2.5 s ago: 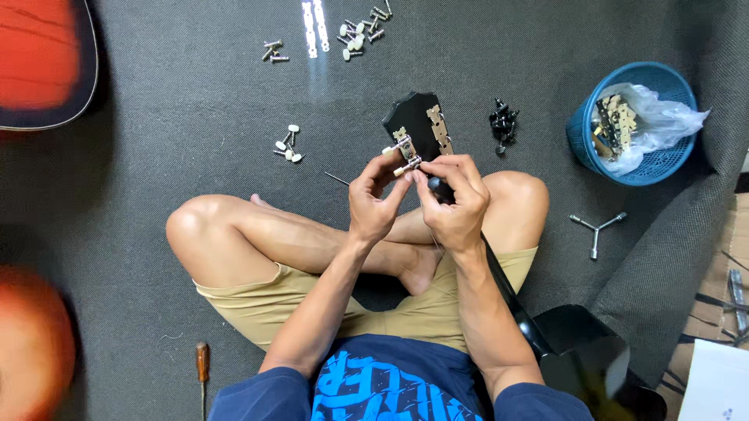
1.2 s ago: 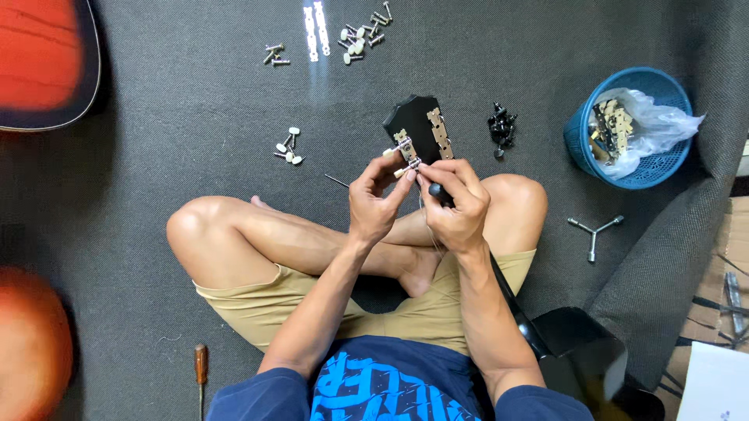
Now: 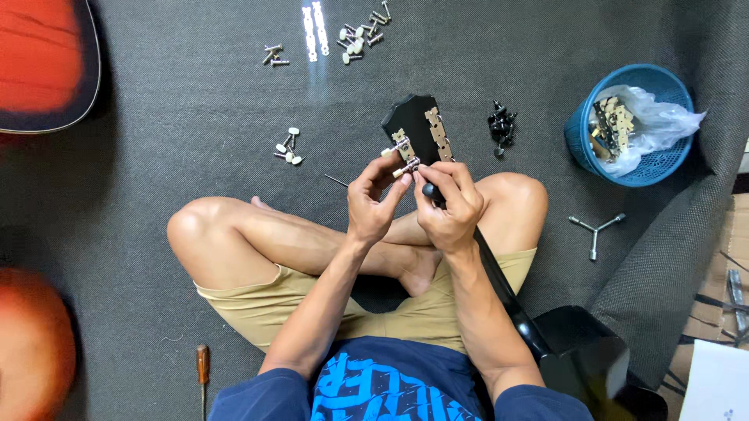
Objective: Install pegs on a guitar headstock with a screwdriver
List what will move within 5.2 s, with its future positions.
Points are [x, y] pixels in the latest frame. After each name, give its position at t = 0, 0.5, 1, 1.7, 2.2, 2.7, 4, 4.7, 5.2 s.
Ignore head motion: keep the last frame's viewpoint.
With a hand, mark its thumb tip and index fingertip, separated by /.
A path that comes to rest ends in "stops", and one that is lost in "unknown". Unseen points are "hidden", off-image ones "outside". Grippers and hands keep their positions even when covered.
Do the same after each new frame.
black acoustic guitar: [506, 298] [506, 298] [508, 298] [488, 285] [512, 310] [511, 309] [515, 313] [513, 314] [493, 302]
black-handled screwdriver: [431, 191] [428, 187] [432, 188] [496, 206] [471, 194] [467, 191] [469, 194] [467, 191] [432, 186]
right hand: [418, 171]/[418, 168] [417, 169]/[417, 166] [420, 176]/[417, 168] [521, 208]/[501, 190] [506, 206]/[491, 196] [500, 199]/[486, 192] [500, 200]/[488, 191] [495, 197]/[487, 189] [443, 196]/[438, 185]

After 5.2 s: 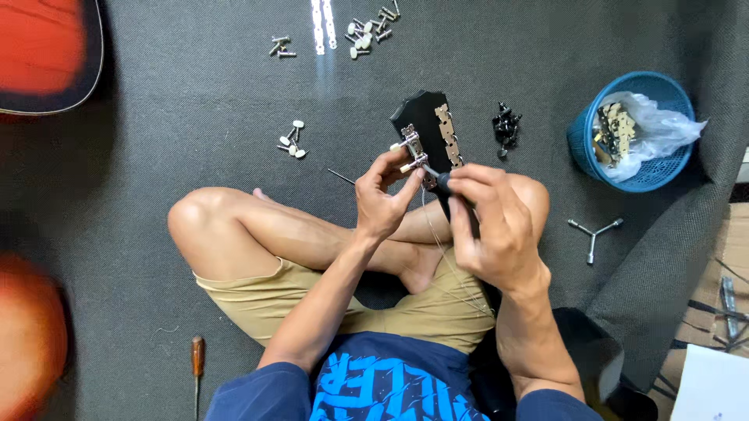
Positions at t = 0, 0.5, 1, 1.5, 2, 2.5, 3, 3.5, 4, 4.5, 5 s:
right hand: [453, 192]/[450, 180] [457, 199]/[452, 178] [461, 202]/[464, 185] [454, 195]/[460, 179] [455, 201]/[464, 185] [453, 201]/[463, 184] [448, 209]/[462, 190] [451, 205]/[470, 183] [451, 206]/[451, 185] [457, 199]/[477, 182] [454, 209]/[468, 189]

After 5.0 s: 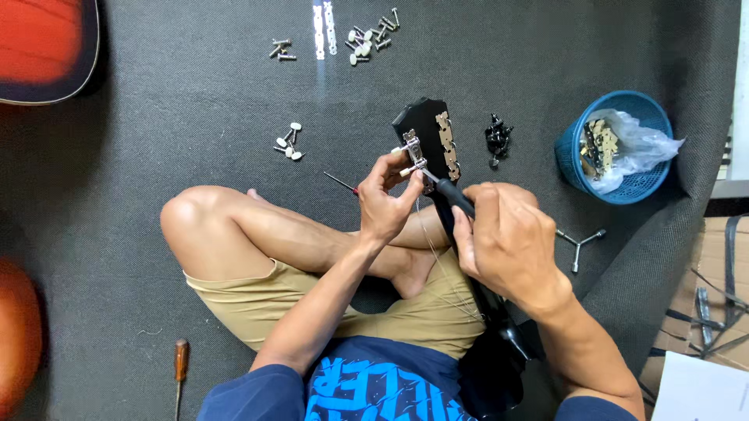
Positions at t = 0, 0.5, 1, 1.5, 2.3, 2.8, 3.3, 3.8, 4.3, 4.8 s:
black acoustic guitar: [488, 304] [489, 302] [489, 304] [488, 303] [488, 307] [490, 305] [491, 302] [478, 283] [495, 296] [495, 296]
black-handled screwdriver: [452, 193] [452, 190] [450, 191] [449, 195] [441, 191] [441, 190] [480, 194] [507, 216] [400, 229] [399, 228]
tuning peg with white button: [295, 130] [295, 130] [295, 130] [295, 130] [295, 130] [295, 130] [295, 130] [295, 130] [295, 130] [345, 169]
left hand: [421, 174]/[411, 157] [421, 174]/[411, 156] [420, 177]/[415, 159] [420, 177]/[418, 158] [420, 177]/[419, 156] [418, 176]/[417, 155] [418, 179]/[413, 158] [405, 163]/[416, 184] [284, 129]/[280, 130] [294, 134]/[292, 129]
right hand: [456, 213]/[470, 194] [463, 194]/[469, 180] [459, 208]/[463, 190] [443, 209]/[459, 188] [452, 206]/[452, 195] [447, 206]/[447, 195] [486, 201]/[481, 191] [525, 224]/[514, 204] [378, 226]/[380, 233] [382, 225]/[379, 233]

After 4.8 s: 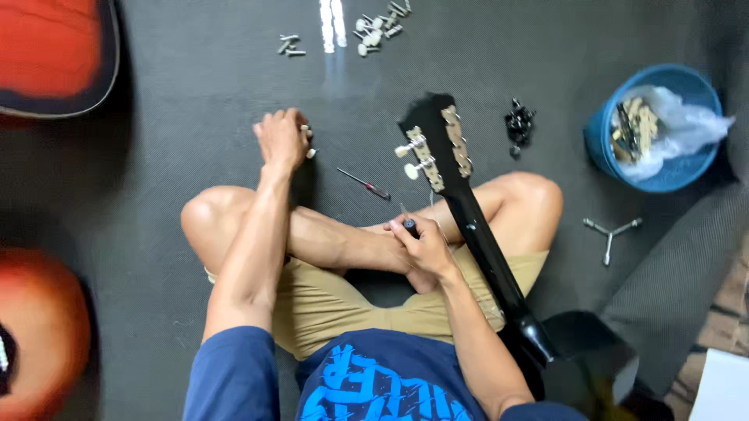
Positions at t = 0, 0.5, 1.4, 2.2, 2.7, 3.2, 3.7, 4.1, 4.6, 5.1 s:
black acoustic guitar: [506, 290] [506, 290] [534, 306] [550, 323] [553, 325] [556, 327] [561, 325] [494, 299] stops
black-handled screwdriver: [410, 226] [492, 228] [468, 201] [477, 176] [472, 179] [473, 179] [470, 179] [526, 209] [468, 241] [443, 249]
tuning peg with white button: [352, 170] [411, 213] [432, 186] stops
left hand: [305, 131]/[302, 126] [411, 222]/[404, 210] [432, 191]/[422, 185] [436, 186]/[425, 183] [433, 186]/[413, 158] [429, 188]/[413, 160] [419, 198]/[416, 164] [293, 109]/[297, 107] [297, 136]/[291, 137] [287, 73]/[298, 45]
right hand: [392, 223]/[390, 231] [467, 207]/[462, 204] [445, 184]/[443, 178] [447, 180]/[471, 148] [445, 180]/[468, 154] [443, 179]/[467, 151] [442, 182]/[465, 154] [509, 201]/[504, 178] [450, 239]/[436, 226] [424, 248]/[412, 245]

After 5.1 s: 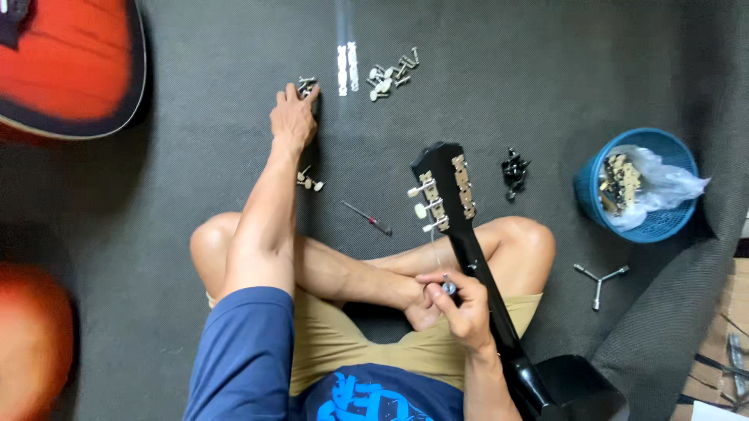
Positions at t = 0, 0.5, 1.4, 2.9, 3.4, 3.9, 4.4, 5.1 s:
black-handled screwdriver: [449, 288] [440, 260] [407, 287] [400, 270] [398, 270] [404, 271] stops
metal tuner post: [308, 92] [324, 130] [374, 241] stops
left hand: [304, 112]/[317, 88] [316, 116]/[313, 119] [371, 243]/[380, 239] [369, 233]/[371, 231] stops
right hand: [432, 286]/[420, 282] [442, 274]/[426, 241] [413, 300]/[403, 275] [408, 277]/[397, 268] [404, 274]/[393, 274] [395, 275]/[397, 263] [396, 275]/[400, 265] [402, 276]/[396, 265]

